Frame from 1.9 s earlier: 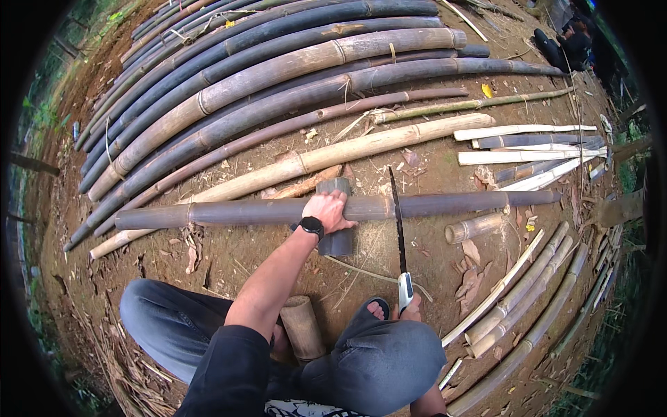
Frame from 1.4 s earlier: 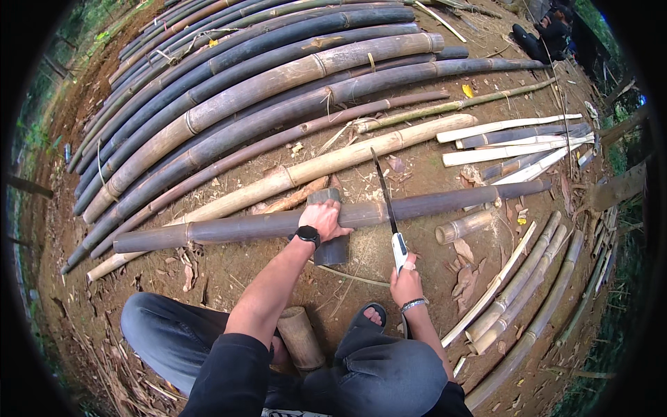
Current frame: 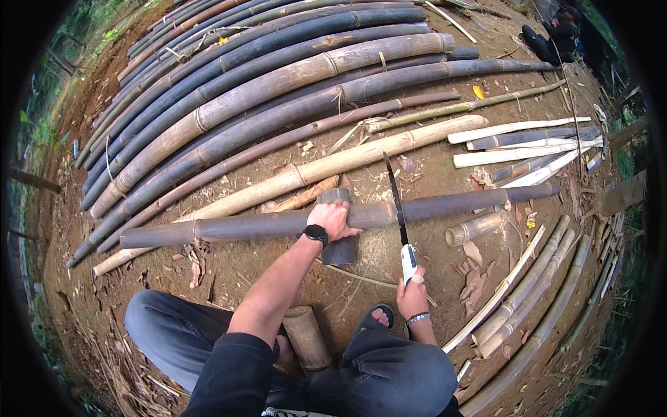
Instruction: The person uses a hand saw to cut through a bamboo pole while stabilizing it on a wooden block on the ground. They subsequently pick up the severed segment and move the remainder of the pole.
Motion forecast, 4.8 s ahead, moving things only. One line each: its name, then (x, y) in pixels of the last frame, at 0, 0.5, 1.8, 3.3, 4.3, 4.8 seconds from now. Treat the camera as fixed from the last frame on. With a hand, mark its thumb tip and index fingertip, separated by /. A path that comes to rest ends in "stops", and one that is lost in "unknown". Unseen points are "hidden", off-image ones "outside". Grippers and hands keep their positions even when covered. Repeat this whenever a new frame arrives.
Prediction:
hand saw with white handle: (404, 238) (404, 270) (405, 263) (405, 229) (407, 238) (396, 261)
right hand: (400, 285)/(416, 272) (401, 303)/(415, 294) (401, 302)/(417, 287) (403, 277)/(417, 262) (400, 288)/(416, 276) (396, 301)/(409, 289)

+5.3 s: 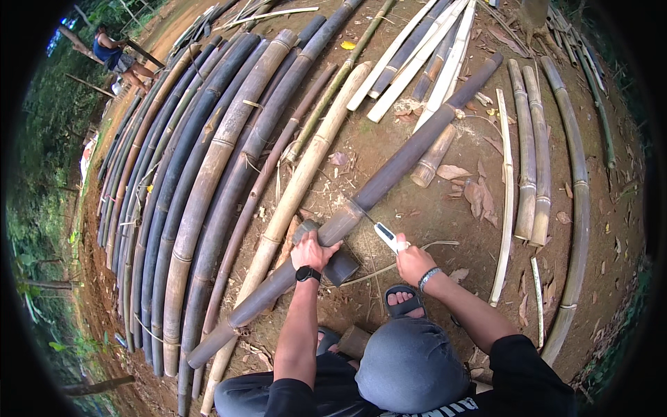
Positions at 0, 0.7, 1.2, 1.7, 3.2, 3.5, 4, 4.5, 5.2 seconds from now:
hand saw with white handle: (375, 224) (380, 221) (395, 260) (373, 214) (401, 249) (407, 251) (373, 210) (409, 247) (402, 244)
right hand: (404, 267)/(406, 248) (402, 262)/(405, 247) (410, 285)/(414, 269) (402, 258)/(405, 239) (420, 276)/(427, 258) (425, 279)/(431, 260) (403, 250)/(406, 231) (426, 276)/(431, 255) (424, 275)/(430, 252)

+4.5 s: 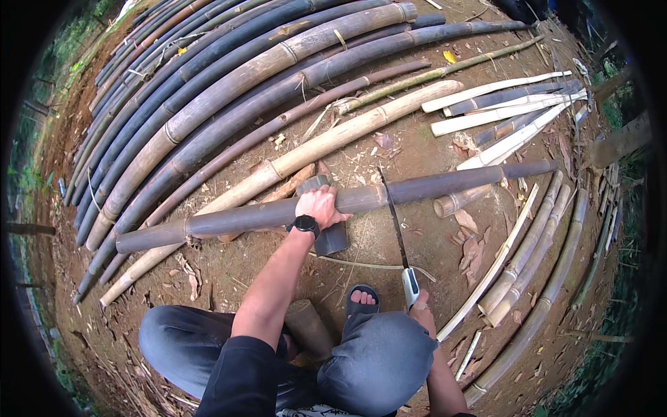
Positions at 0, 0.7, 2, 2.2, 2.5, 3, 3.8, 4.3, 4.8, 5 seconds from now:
hand saw with white handle: (404, 261) (400, 254) (395, 246) (395, 228) (392, 221) (397, 239) (391, 218) (398, 233) (399, 230) (394, 214)
right hand: (404, 295)/(418, 279) (401, 293)/(419, 276) (395, 279)/(409, 264) (394, 268)/(408, 254) (395, 267)/(409, 252) (398, 283)/(413, 265) (398, 265)/(411, 248) (398, 280)/(413, 264) (397, 271)/(412, 254) (400, 266)/(412, 249)

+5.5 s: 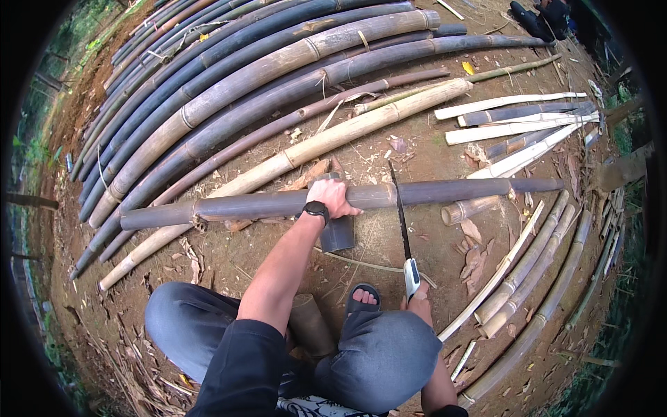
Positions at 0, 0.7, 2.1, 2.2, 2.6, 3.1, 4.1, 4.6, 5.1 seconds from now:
hand saw with white handle: (407, 253) (405, 248) (402, 222) (405, 246) (412, 254) (405, 225) (400, 224) (399, 249) (400, 223)
dark purplish bamboo pole: (344, 198) (343, 198) (342, 198) (338, 197) (347, 199) (346, 199) (356, 196) (354, 193) (360, 196)
right hand: (404, 287)/(420, 275) (405, 284)/(420, 271) (407, 280)/(421, 266) (406, 291)/(419, 277) (413, 299)/(430, 285) (406, 267)/(421, 253) (404, 273)/(411, 259) (398, 290)/(410, 278) (398, 266)/(408, 252)

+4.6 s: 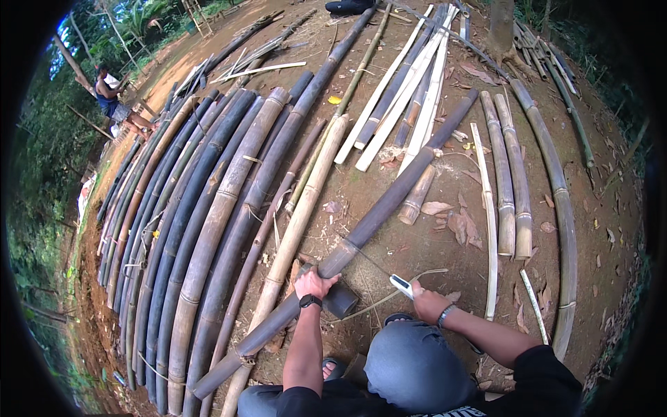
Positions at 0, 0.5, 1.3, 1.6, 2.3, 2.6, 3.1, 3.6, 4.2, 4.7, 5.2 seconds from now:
hand saw with white handle: (389, 274) (374, 258) (394, 277) (385, 276) (401, 278) (401, 276) (380, 252) (408, 280) (394, 264) (389, 254) (408, 271)
left hand: (339, 276)/(317, 273) (346, 277)/(323, 275) (340, 276)/(318, 274) (339, 279)/(317, 278) (343, 274)/(320, 271) (342, 276)/(320, 275) (354, 273)/(332, 270) (345, 276)/(324, 274) (345, 275)/(325, 275) (352, 272)/(332, 270) (347, 277)/(326, 274)
right hand: (414, 301)/(417, 285) (399, 286)/(398, 270) (416, 308)/(418, 291) (410, 306)/(412, 292) (422, 302)/(424, 286) (421, 298)/(422, 281) (409, 284)/(410, 267) (428, 301)/(430, 285) (425, 294)/(428, 275) (414, 281)/(416, 264) (434, 301)/(435, 278)

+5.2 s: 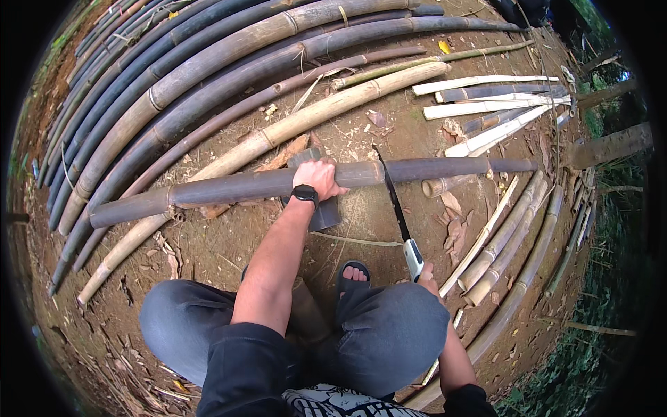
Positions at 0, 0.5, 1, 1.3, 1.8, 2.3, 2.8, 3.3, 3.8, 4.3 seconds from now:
hand saw with white handle: (405, 237) (403, 199) (410, 246) (405, 240) (402, 194) (406, 237) (401, 207) (404, 218) (397, 213) (401, 207)
right hand: (406, 282)/(422, 263) (405, 246)/(419, 229) (412, 280)/(427, 266) (408, 279)/(422, 262) (405, 242)/(417, 228) (411, 271)/(424, 256) (407, 254)/(420, 236) (406, 264)/(420, 247) (402, 264)/(416, 247) (407, 250)/(416, 239)

